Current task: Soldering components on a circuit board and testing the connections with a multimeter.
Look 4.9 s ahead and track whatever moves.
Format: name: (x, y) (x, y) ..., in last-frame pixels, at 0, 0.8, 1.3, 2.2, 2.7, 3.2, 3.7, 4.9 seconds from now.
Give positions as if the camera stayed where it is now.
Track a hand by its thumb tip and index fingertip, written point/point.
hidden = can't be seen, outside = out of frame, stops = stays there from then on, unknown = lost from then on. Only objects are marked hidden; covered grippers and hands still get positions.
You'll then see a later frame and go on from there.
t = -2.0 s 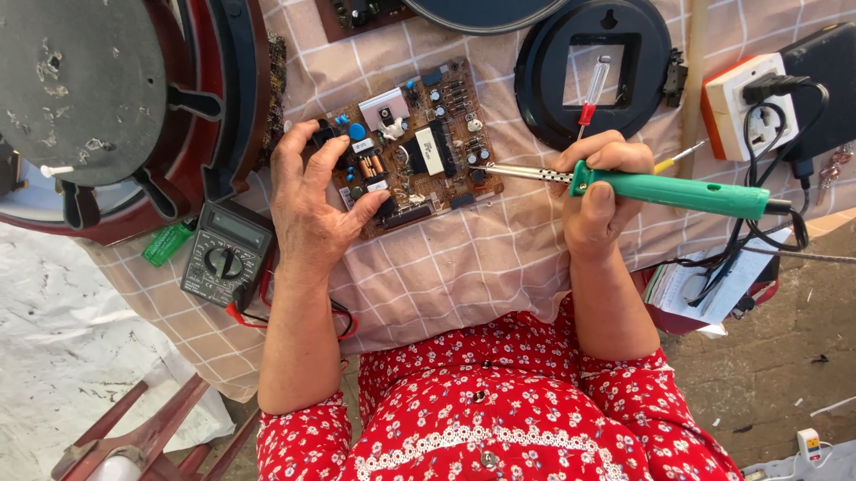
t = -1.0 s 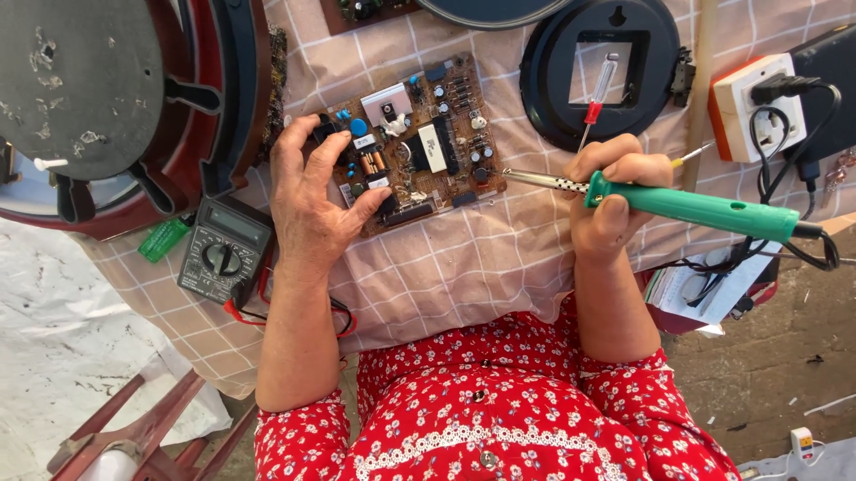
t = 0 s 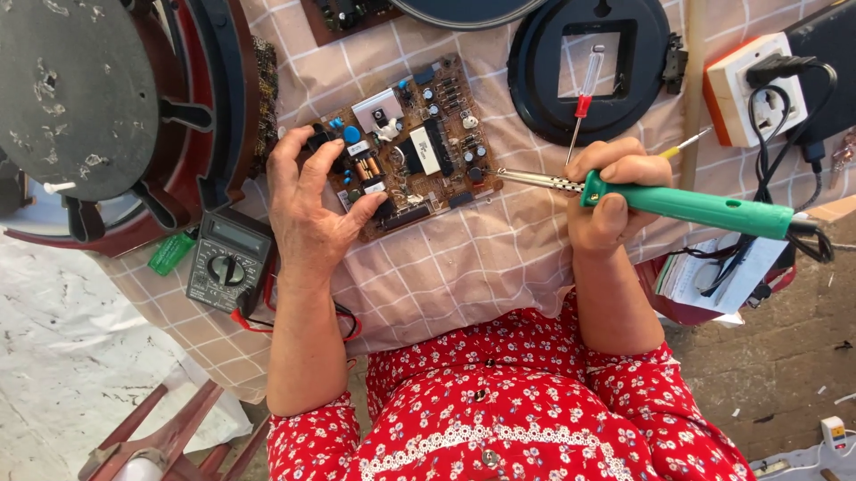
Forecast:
green soldering iron: (649, 199) (657, 199) (641, 222) (632, 225) (648, 206) (639, 234) (636, 226) (622, 229)
right hand: (617, 199)/(614, 180) (635, 201)/(630, 186) (597, 218)/(596, 196) (583, 223)/(581, 203) (617, 208)/(605, 186) (603, 236)/(608, 208) (595, 225)/(594, 202) (583, 242)/(579, 200)

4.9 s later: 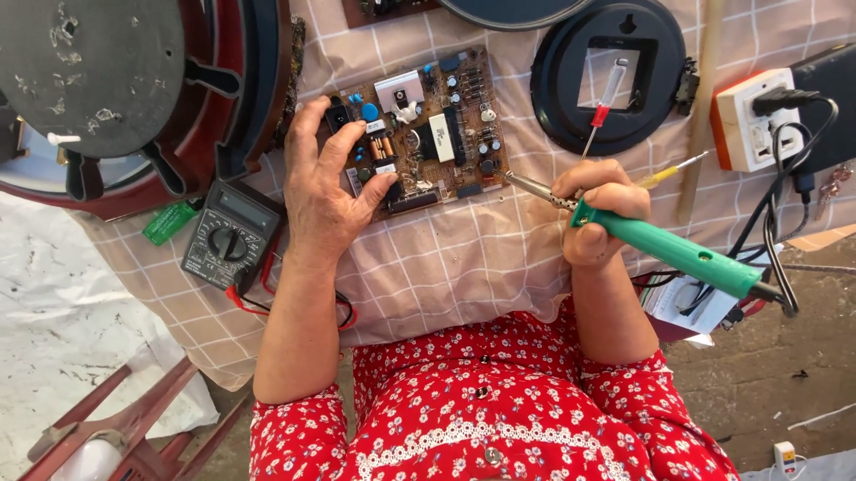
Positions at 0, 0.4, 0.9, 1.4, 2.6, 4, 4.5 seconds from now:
green soldering iron: (631, 232) (658, 230) (607, 260) (607, 254) (640, 238) (645, 240) (618, 231)
right hand: (594, 241)/(591, 203) (635, 239)/(621, 205) (588, 258)/(588, 238) (594, 254)/(594, 236) (639, 238)/(629, 221) (641, 236)/(636, 221) (609, 231)/(608, 215)

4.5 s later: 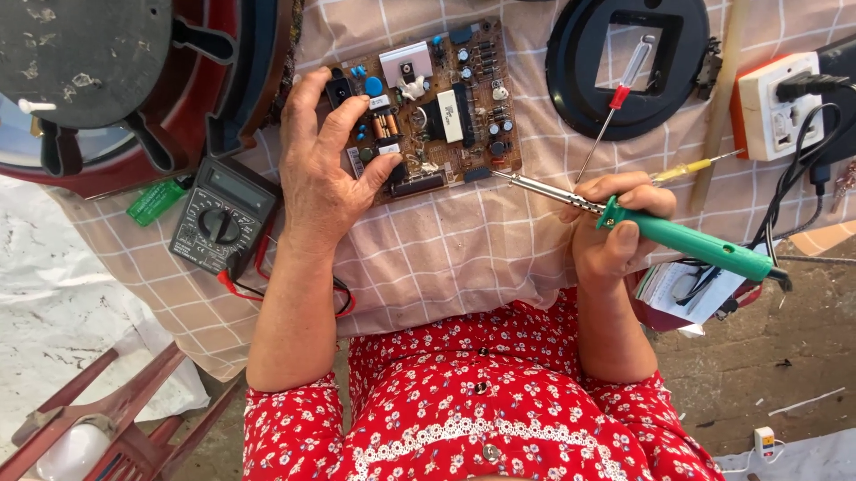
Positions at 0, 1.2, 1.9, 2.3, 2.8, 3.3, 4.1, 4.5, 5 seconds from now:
green soldering iron: (637, 222) (574, 227) (561, 237) (565, 234) (593, 221) (569, 226) (561, 230) (573, 219) (521, 257)
right hand: (628, 221)/(625, 204) (553, 220)/(557, 210) (536, 239)/(540, 223) (538, 236)/(544, 223) (575, 222)/(577, 212) (554, 222)/(557, 217) (546, 234)/(553, 219) (559, 222)/(565, 209) (503, 247)/(510, 246)

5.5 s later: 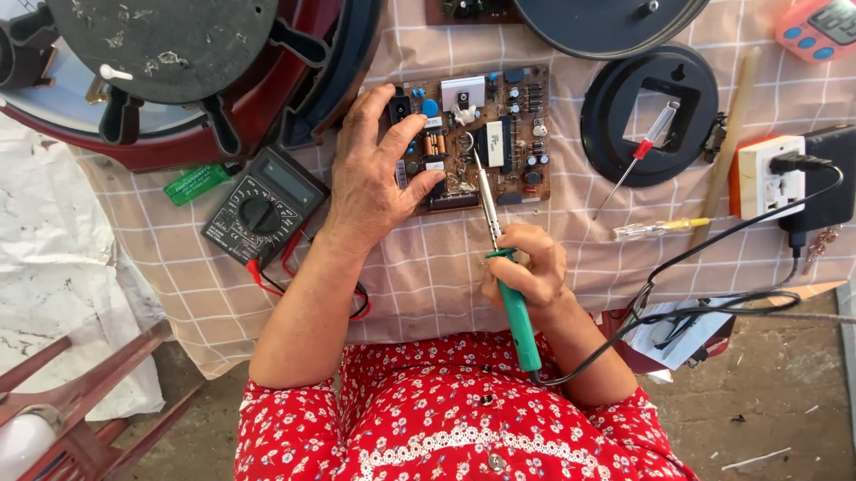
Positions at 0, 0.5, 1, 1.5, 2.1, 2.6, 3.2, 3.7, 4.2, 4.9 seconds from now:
green soldering iron: (506, 267) (502, 261) (520, 260) (548, 241) (566, 206) (552, 228) (579, 209) (561, 215) (557, 217) (541, 222)
left hand: (443, 171)/(421, 116) (443, 169)/(421, 116) (437, 171)/(421, 117) (430, 171)/(422, 119) (430, 170)/(421, 117) (429, 170)/(422, 118) (413, 153)/(420, 117) (411, 152)/(420, 116) (413, 152)/(420, 116) (402, 142)/(414, 108)
right hand: (498, 259)/(493, 266) (494, 252)/(491, 259) (500, 257)/(508, 250) (527, 237)/(533, 229) (562, 211)/(555, 190) (543, 233)/(541, 216) (578, 209)/(568, 194) (556, 219)/(550, 200) (550, 219)/(547, 202) (530, 225)/(526, 211)

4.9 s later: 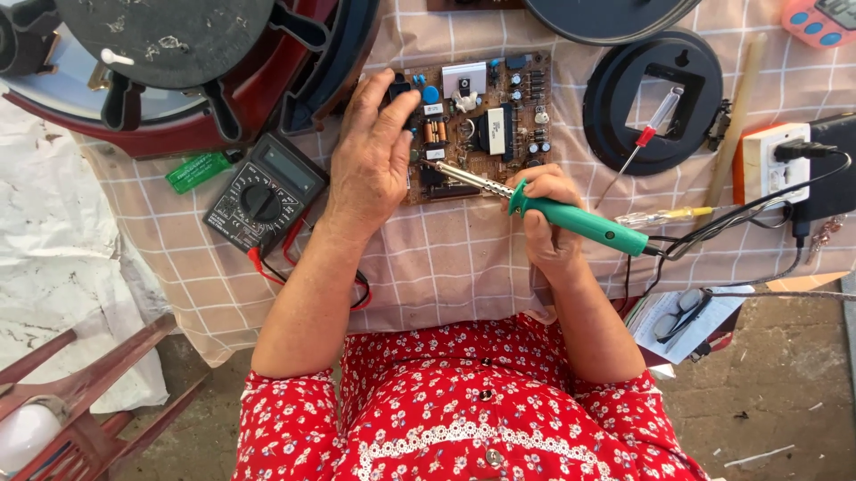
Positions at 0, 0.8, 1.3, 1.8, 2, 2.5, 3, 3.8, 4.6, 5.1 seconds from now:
green soldering iron: (542, 207) (514, 222) (512, 228) (586, 207) (766, 105) (748, 86) stops
clear and red screwdriver: (645, 136) (645, 136) (645, 136) (645, 136) (645, 136) (645, 136) (638, 134) (631, 134) (596, 158) (596, 158)
black digital multimeter: (266, 194) (266, 194) (266, 194) (266, 194) (266, 194) (266, 194) (266, 194) (273, 204) (281, 211) (262, 233)
red test probe: hidden hidden hidden hidden hidden hidden hidden (323, 218) (323, 218) (357, 208)
left hand: (403, 129)/(414, 94) (441, 230)/(392, 162) (443, 211)/(424, 164) (442, 211)/(424, 169) (441, 213)/(423, 170) (437, 214)/(416, 170) (328, 243)/(295, 208) (299, 253)/(219, 201) (310, 253)/(235, 206) (297, 273)/(213, 234)
right hand: (530, 210)/(527, 196) (522, 236)/(520, 217) (515, 234)/(513, 225) (646, 262)/(584, 220) (825, 137)/(816, 116) (768, 126)/(755, 83) (625, 148)/(681, 101) (628, 148)/(644, 100) (434, 236)/(415, 226) (363, 253)/(346, 252)

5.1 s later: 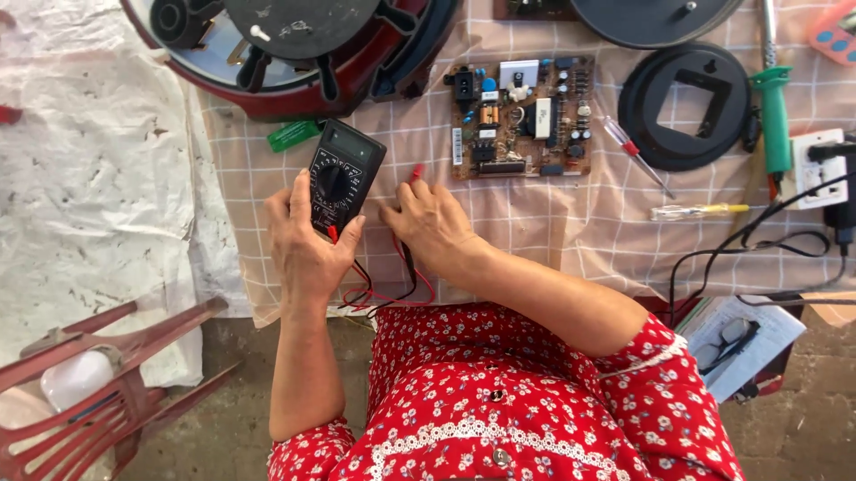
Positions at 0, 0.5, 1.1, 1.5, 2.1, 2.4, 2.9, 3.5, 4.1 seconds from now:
black digital multimeter: (340, 176) (381, 173) (389, 169) (388, 167) (378, 171) stops
red test probe: (415, 178) (533, 187) (517, 180) (503, 186) (549, 193) (644, 175) (652, 106) (634, 81) (631, 79)
black test probe: (405, 251) (405, 251) (405, 251) (405, 251) (434, 254) (421, 244) (447, 127) (461, 87) (485, 75)
left hand: (360, 219)/(303, 171) (409, 221)/(349, 167) (381, 178)/(378, 167) (380, 174)/(377, 162) (415, 249)/(428, 249) (431, 251)/(422, 243) (455, 122)/(453, 127) (467, 91)/(467, 93) (494, 83)/(486, 77)
right hand: (414, 218)/(400, 216) (534, 214)/(523, 212) (501, 210)/(494, 208) (490, 207)/(482, 203) (537, 226)/(528, 229) (668, 208)/(659, 228) (696, 119)/(671, 117) (677, 90)/(665, 90) (671, 86)/(666, 87)

